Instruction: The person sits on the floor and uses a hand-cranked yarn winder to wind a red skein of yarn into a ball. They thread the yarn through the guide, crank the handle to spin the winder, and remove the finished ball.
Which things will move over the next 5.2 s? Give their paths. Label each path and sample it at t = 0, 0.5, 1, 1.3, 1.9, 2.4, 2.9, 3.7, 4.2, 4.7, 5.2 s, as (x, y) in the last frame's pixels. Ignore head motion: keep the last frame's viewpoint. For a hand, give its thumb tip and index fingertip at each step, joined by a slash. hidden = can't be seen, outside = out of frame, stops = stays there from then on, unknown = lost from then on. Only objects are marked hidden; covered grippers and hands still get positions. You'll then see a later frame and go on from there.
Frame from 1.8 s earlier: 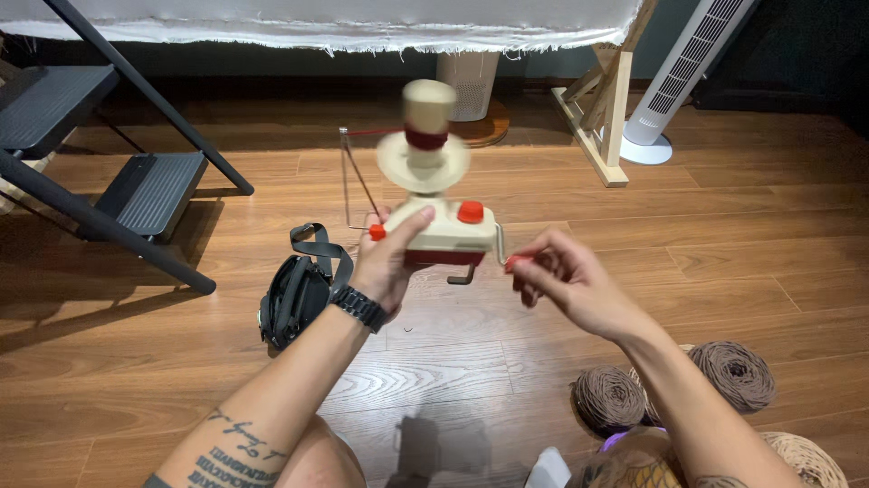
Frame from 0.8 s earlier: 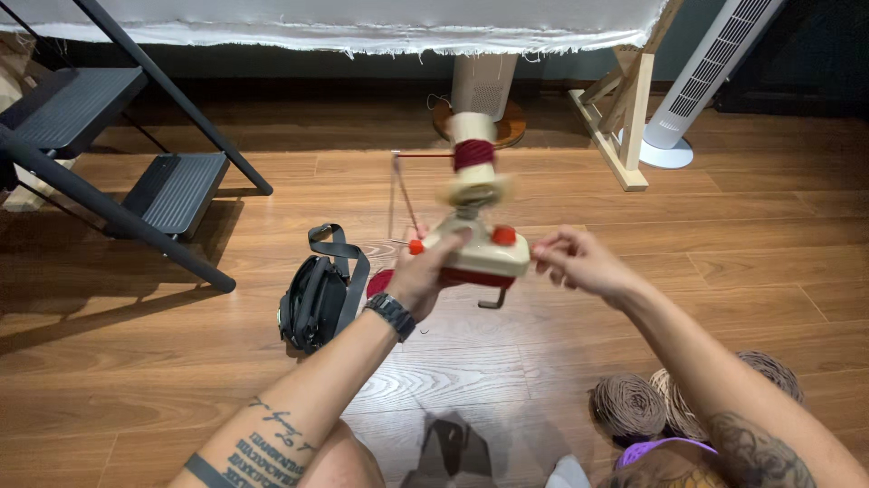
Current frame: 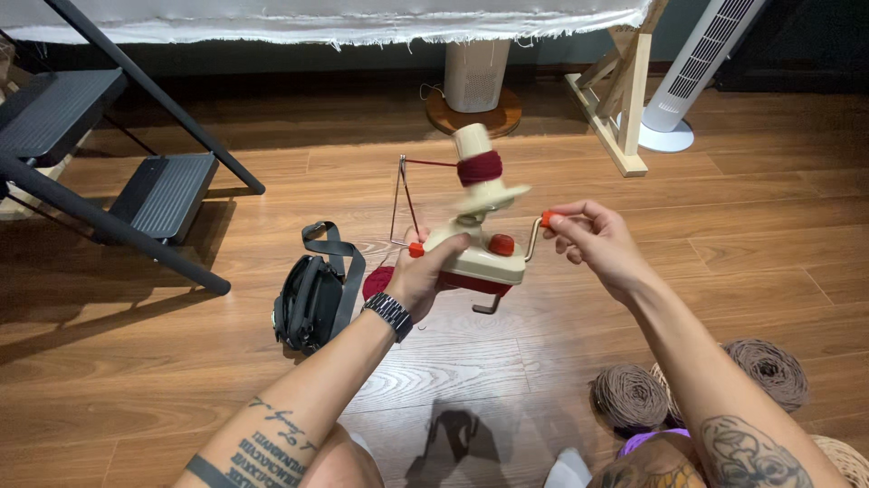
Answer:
left hand: (472, 235)/(434, 233) (461, 226)/(426, 231) (459, 227)/(425, 227) (470, 242)/(433, 238) (477, 232)/(438, 230) (464, 223)/(425, 223) (454, 222)/(417, 225) (461, 230)/(425, 231) (461, 226)/(426, 227) (469, 234)/(434, 233) (462, 227)/(429, 229)
right hand: (551, 225)/(549, 216) (529, 276)/(524, 266) (528, 292)/(523, 283) (553, 238)/(553, 225) (558, 235)/(554, 219) (530, 287)/(527, 278) (539, 273)/(534, 263) (521, 304)/(519, 295) (553, 237)/(553, 227) (553, 234)/(555, 223) (529, 289)/(531, 280)

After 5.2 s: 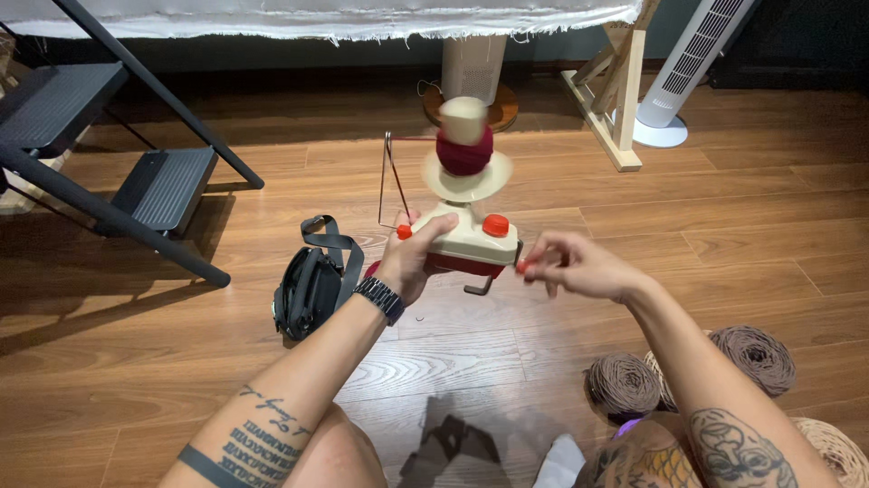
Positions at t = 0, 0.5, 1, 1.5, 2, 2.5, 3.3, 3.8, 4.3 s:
left hand: (459, 215)/(427, 218) (447, 214)/(414, 217) (448, 203)/(423, 211) (441, 210)/(411, 213) (447, 216)/(415, 218) (450, 214)/(420, 219) (458, 221)/(422, 222) stops
right hand: (524, 275)/(527, 267) (514, 285)/(517, 276) (531, 223)/(537, 209) (512, 284)/(512, 274) (530, 243)/(531, 230) (519, 259)/(519, 249) (530, 248)/(530, 236) (516, 294)/(515, 286) (543, 217)/(544, 211)

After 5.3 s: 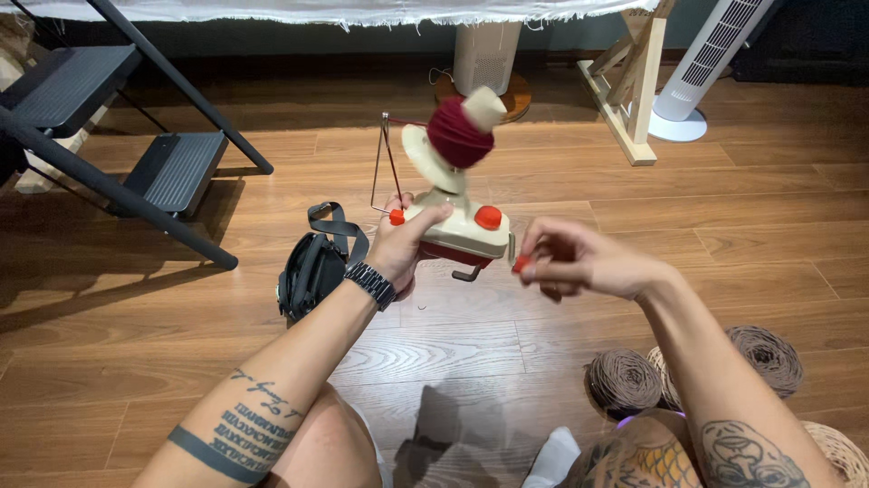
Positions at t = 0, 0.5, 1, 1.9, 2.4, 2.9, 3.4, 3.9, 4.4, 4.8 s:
hand-cranked yarn winder: (458, 225) (467, 230) (466, 233) (450, 208) (458, 212) (448, 210) (458, 226) (464, 222) (459, 214) (443, 208)
left hand: (449, 202)/(417, 203) (459, 208)/(425, 203) (459, 213)/(426, 210) (441, 188)/(411, 196) (447, 193)/(413, 190) (439, 190)/(406, 191) (453, 205)/(420, 203) (452, 199)/(421, 200) (445, 192)/(417, 194) (437, 186)/(403, 187)
right hand: (521, 259)/(522, 248) (551, 205)/(555, 192) (522, 282)/(519, 270) (522, 243)/(520, 231) (524, 223)/(525, 210) (521, 241)/(520, 232) (549, 206)/(553, 193) (527, 241)/(531, 226) (560, 187)/(564, 174) (530, 227)/(532, 212)

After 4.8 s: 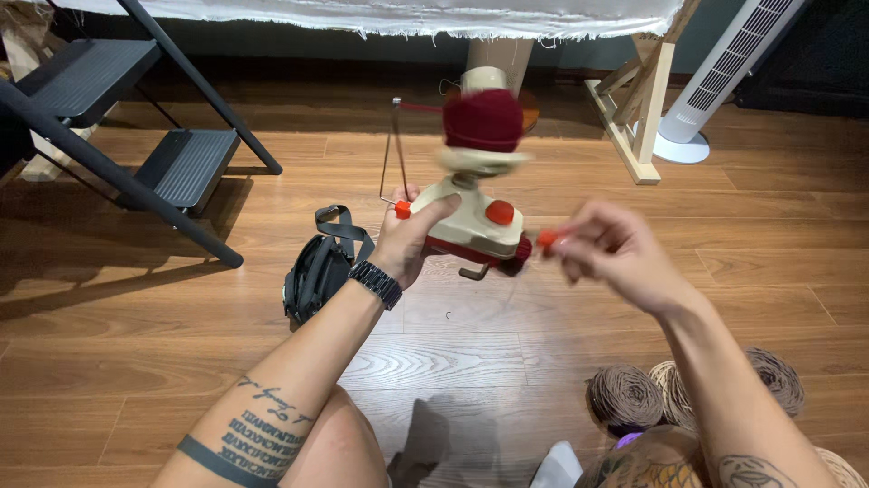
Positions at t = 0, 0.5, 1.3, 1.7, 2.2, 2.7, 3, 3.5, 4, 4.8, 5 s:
hand-cranked yarn winder: (466, 218) (481, 224) (482, 229) (465, 215) (479, 224) (466, 222) (478, 230) stops
left hand: (459, 196)/(424, 195) (475, 203)/(439, 204) (475, 202)/(440, 206) (460, 191)/(423, 195) (476, 201)/(440, 203) (461, 198)/(424, 200) (472, 210)/(438, 209) (470, 209)/(434, 209) (466, 208)/(430, 209) stops
right hand: (553, 242)/(555, 227) (555, 233)/(558, 219) (552, 225)/(558, 213) (550, 255)/(550, 244) (570, 209)/(576, 197) (523, 272)/(526, 265) (570, 212)/(576, 202) (532, 293)/(533, 281) (563, 224)/(563, 215) (552, 245)/(551, 242) (526, 282)/(529, 279)

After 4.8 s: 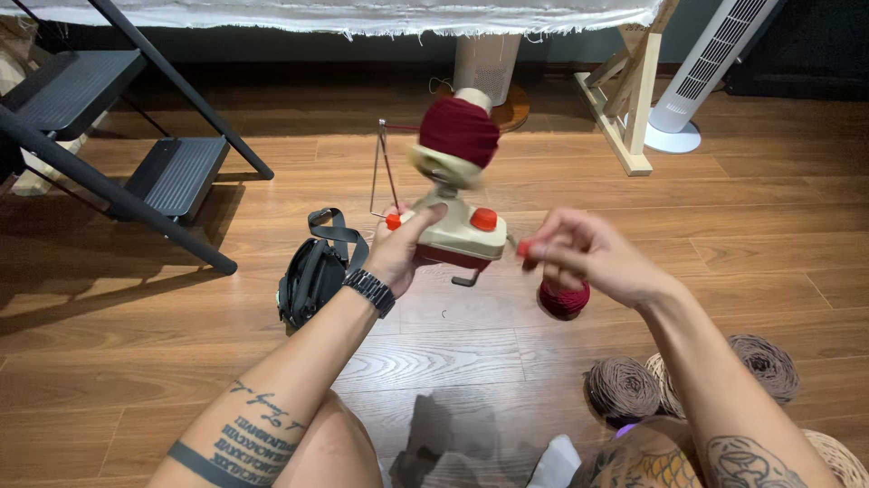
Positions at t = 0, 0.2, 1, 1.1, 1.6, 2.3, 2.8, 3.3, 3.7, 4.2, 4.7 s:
right hand: (537, 239)/(537, 236) (514, 277)/(517, 274) (520, 270)/(525, 266) (531, 242)/(535, 235) (525, 270)/(525, 265) (536, 227)/(538, 218) (530, 270)/(533, 259) (549, 211)/(550, 208) (532, 262)/(531, 260) (531, 280)/(529, 279) (554, 207)/(555, 200)

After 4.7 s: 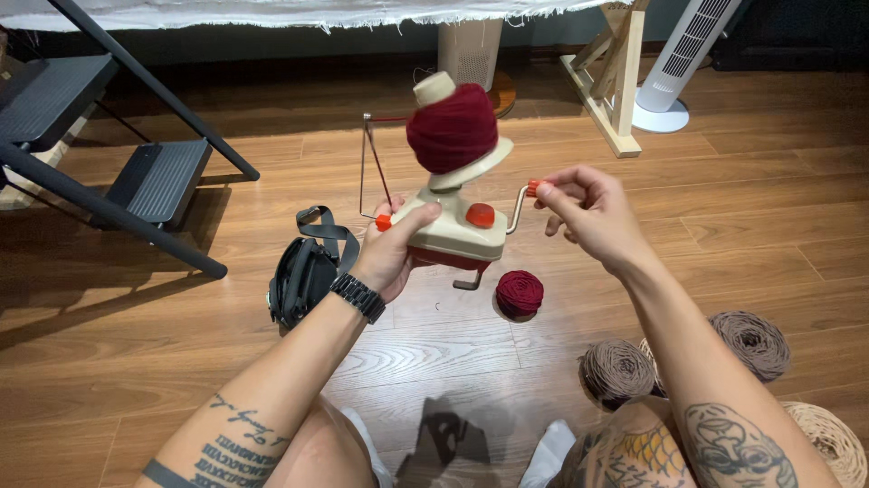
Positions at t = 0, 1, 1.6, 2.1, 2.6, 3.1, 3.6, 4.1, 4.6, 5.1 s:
hand-cranked yarn winder: (448, 225) (432, 219) (446, 225) (433, 212) (429, 216) (450, 227) (429, 209) (437, 221) (446, 226) (432, 218)
left hand: (438, 205)/(407, 207) (419, 198)/(389, 201) (434, 200)/(402, 201) (422, 189)/(395, 198) (415, 194)/(386, 199) (438, 203)/(411, 204) (415, 191)/(387, 200) (428, 200)/(399, 199) (432, 200)/(404, 205) (421, 197)/(391, 204)
right hand: (538, 195)/(539, 188) (520, 220)/(521, 211) (541, 189)/(543, 179) (510, 231)/(512, 226) (508, 257)/(511, 243) (541, 192)/(547, 183) (501, 255)/(504, 254) (526, 199)/(531, 188) (519, 221)/(524, 211) (504, 274)/(506, 265)

